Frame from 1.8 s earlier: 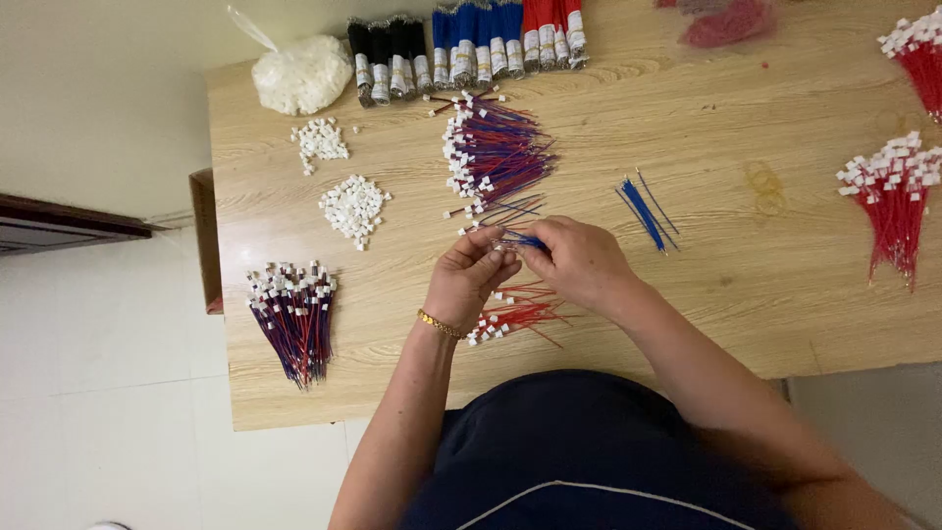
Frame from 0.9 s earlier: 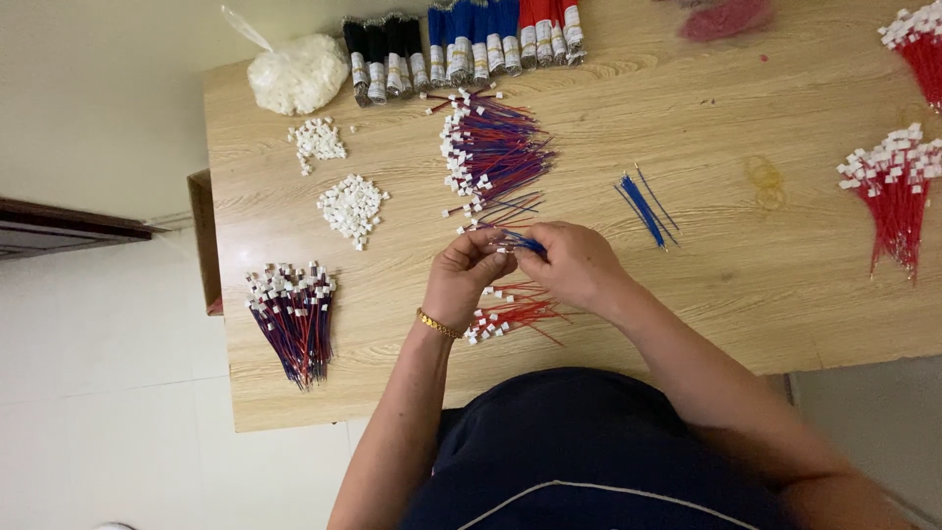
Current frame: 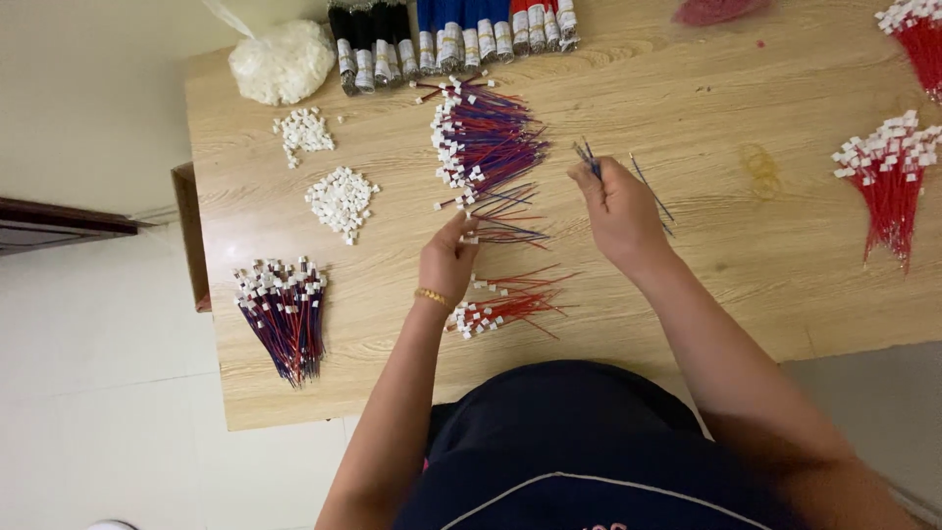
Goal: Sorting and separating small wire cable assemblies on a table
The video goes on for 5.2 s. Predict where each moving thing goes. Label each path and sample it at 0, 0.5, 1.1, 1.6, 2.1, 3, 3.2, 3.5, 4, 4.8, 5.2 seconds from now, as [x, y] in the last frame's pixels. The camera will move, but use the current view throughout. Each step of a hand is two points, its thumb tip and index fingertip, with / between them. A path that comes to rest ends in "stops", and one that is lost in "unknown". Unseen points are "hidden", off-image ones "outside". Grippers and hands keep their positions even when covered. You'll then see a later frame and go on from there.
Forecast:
bunch of blue wires: [593, 165] [515, 238] [519, 247] [516, 256] [523, 242] [523, 245] [523, 245] [523, 246] [522, 242] [524, 241] [589, 212]
red wire with white connector: [515, 275] [506, 277] [491, 271] [487, 262] [490, 254] [489, 252] [489, 252] [490, 252] [491, 249] [493, 244] [511, 225]
left hand: [479, 253]/[479, 228] [477, 284]/[478, 277] [471, 276]/[478, 265] [479, 267]/[480, 258] [479, 254]/[486, 241] [482, 255]/[484, 239] [481, 256]/[483, 240] [483, 256]/[485, 241] [486, 253]/[487, 240] [486, 245]/[488, 231] [482, 230]/[482, 218]
right hand: [576, 169]/[579, 181] [522, 248]/[520, 251] [514, 249]/[512, 250] [508, 264]/[503, 261] [507, 255]/[511, 249] [508, 251]/[514, 251] [506, 253]/[513, 252] [504, 252]/[514, 254] [502, 251]/[514, 251] [508, 253]/[516, 251] [582, 220]/[593, 222]

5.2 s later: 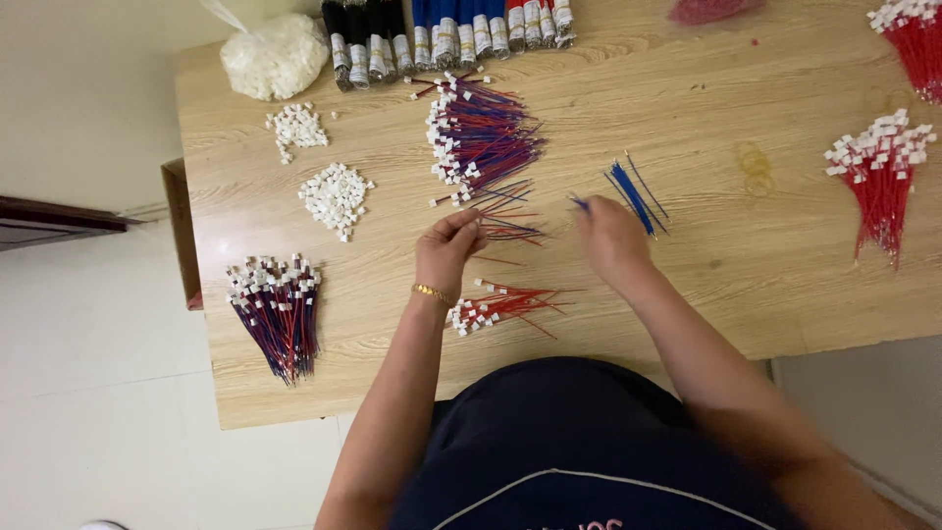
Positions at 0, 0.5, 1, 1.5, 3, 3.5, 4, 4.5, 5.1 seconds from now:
bunch of blue wires: [583, 206] [621, 240] stops
red wire with white connector: [497, 261] [497, 261] hidden hidden [496, 242] [488, 235] [484, 234] [470, 233] [474, 233]
few loose blue wires: hidden hidden hidden hidden [540, 219] [493, 233] [494, 223] [497, 230] [502, 229]
left hand: [475, 225]/[476, 213] [306, 306]/[355, 263] [415, 243]/[485, 221] [367, 240]/[448, 207] [462, 246]/[465, 236] [481, 239]/[482, 231] [472, 237]/[473, 225] [464, 236]/[465, 214] [468, 238]/[464, 215]
right hand: [576, 215]/[587, 217] [701, 224]/[697, 178] [456, 298]/[423, 247] [560, 176]/[472, 162] [543, 218]/[546, 218] [503, 239]/[501, 235] [500, 229]/[497, 224] [485, 229]/[489, 224] [489, 231]/[495, 229]

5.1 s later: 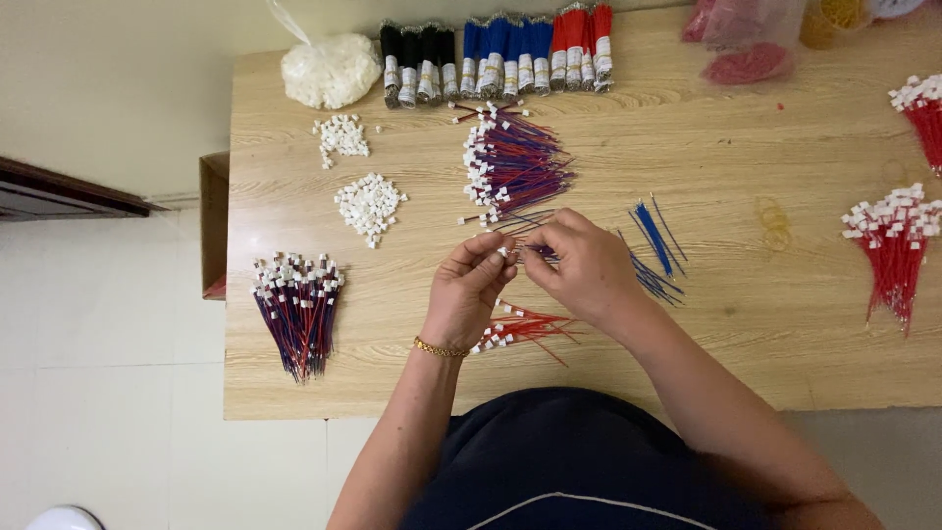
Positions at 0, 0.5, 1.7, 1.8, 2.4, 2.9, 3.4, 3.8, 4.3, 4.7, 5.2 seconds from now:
red wire with white connector: hidden hidden hidden hidden [498, 282] [514, 258] [514, 258] [518, 259] [527, 238] hidden hidden
few loose blue wires: [539, 252] [541, 250] [552, 209] [560, 205] [536, 251] [536, 253] [534, 257] [528, 258] hidden hidden hidden
left hand: [500, 258]/[500, 236] [503, 256]/[502, 237] [496, 249]/[497, 231] [493, 267]/[500, 245] [496, 285]/[498, 279] [506, 256]/[518, 243] [503, 257]/[516, 246] [513, 257]/[523, 247] [508, 240]/[515, 229] [508, 301]/[508, 287] [513, 309]/[512, 302]
right hand: [526, 252]/[531, 251] [530, 254]/[536, 249] [558, 212]/[555, 206] [568, 211]/[563, 204] [541, 255]/[537, 250] [539, 254]/[545, 256] [538, 259]/[541, 262] [531, 256]/[538, 265] [552, 238]/[551, 232] [625, 262]/[641, 254] [644, 240]/[645, 245]

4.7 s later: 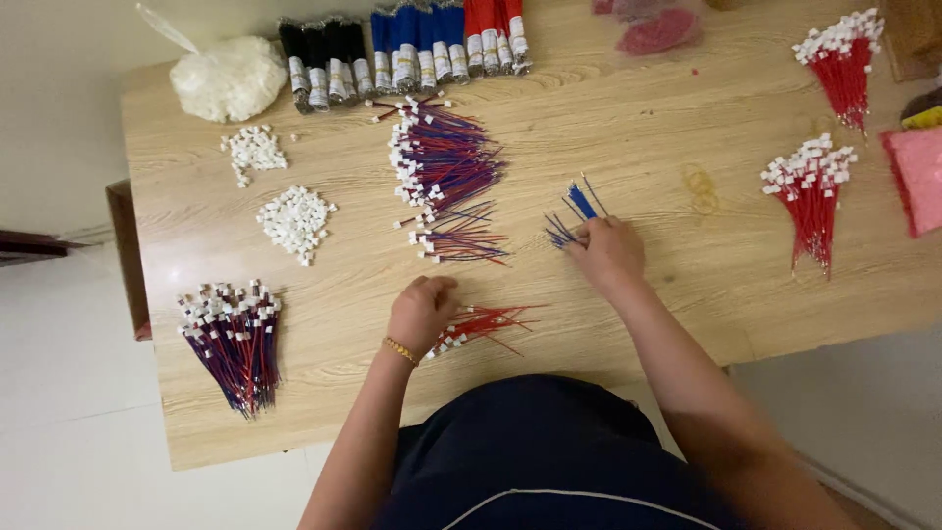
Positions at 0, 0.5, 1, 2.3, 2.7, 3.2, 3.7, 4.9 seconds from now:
red wire with white connector: hidden [476, 307] [476, 273] [443, 248] [448, 249] [451, 250] [452, 250] [473, 237]
few loose blue wires: hidden hidden [510, 223] [473, 238] [474, 234] [476, 234] [477, 235] [517, 205]
left hand: [457, 301]/[455, 286] [463, 308]/[461, 301] [470, 265]/[474, 254] [439, 249]/[440, 228] [443, 252]/[442, 232] [444, 250]/[445, 230] [445, 252]/[444, 232] [465, 278]/[460, 262]
right hand: [565, 246]/[580, 236] [579, 224]/[581, 228] [520, 237]/[520, 232] [457, 252]/[465, 248] [470, 249]/[479, 247] [471, 250]/[477, 250] [473, 247]/[479, 247] [511, 212]/[516, 207]

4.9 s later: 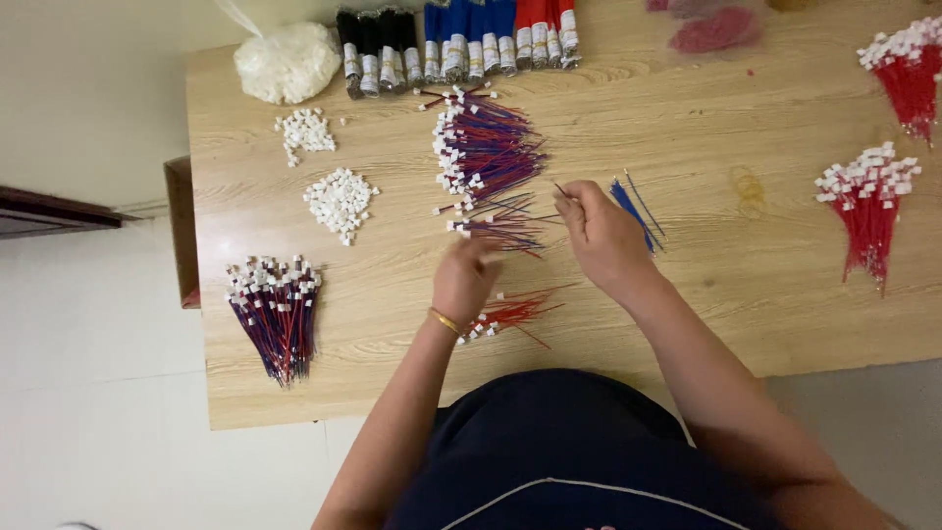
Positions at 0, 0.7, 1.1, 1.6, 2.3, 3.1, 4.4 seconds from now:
bunch of blue wires: [643, 268] [643, 268] [643, 268] [643, 268] [643, 268] [643, 268] [603, 217]
red wire with white connector: hidden [494, 270] [494, 238] [495, 240] [499, 237] [507, 226] hidden
few loose blue wires: [562, 193] [524, 239] [516, 236] [515, 239] [517, 241] hidden hidden
left hand: [501, 266]/[497, 250] [498, 279]/[498, 266] [486, 239]/[492, 226] [486, 243]/[492, 229] [489, 241]/[495, 226] [496, 229]/[498, 217] [464, 304]/[460, 297]
right hand: [557, 199]/[560, 195] [528, 247]/[526, 241] [517, 241]/[522, 239] [517, 239]/[525, 241] [515, 243]/[524, 244] [521, 228]/[525, 223] [610, 233]/[606, 230]

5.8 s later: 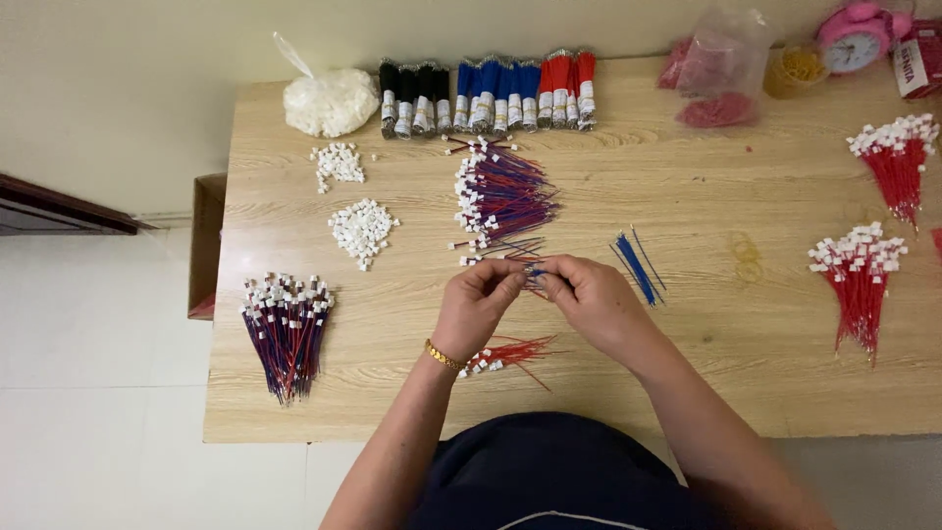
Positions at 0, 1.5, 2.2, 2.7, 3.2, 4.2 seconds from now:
bunch of blue wires: [537, 272] [542, 268] [589, 230] [549, 263] [533, 273] [547, 273]
red wire with white connector: hidden hidden hidden [495, 337] [523, 282] [511, 272]
left hand: [524, 276]/[523, 266] [500, 266]/[512, 265] [499, 264]/[495, 253] [480, 345]/[471, 336] [513, 286]/[517, 274] [509, 278]/[510, 262]
right hand: [542, 281]/[536, 278] [528, 276]/[537, 267] [578, 227]/[573, 227] [547, 275]/[544, 272] [536, 282]/[534, 276] [535, 278]/[540, 273]

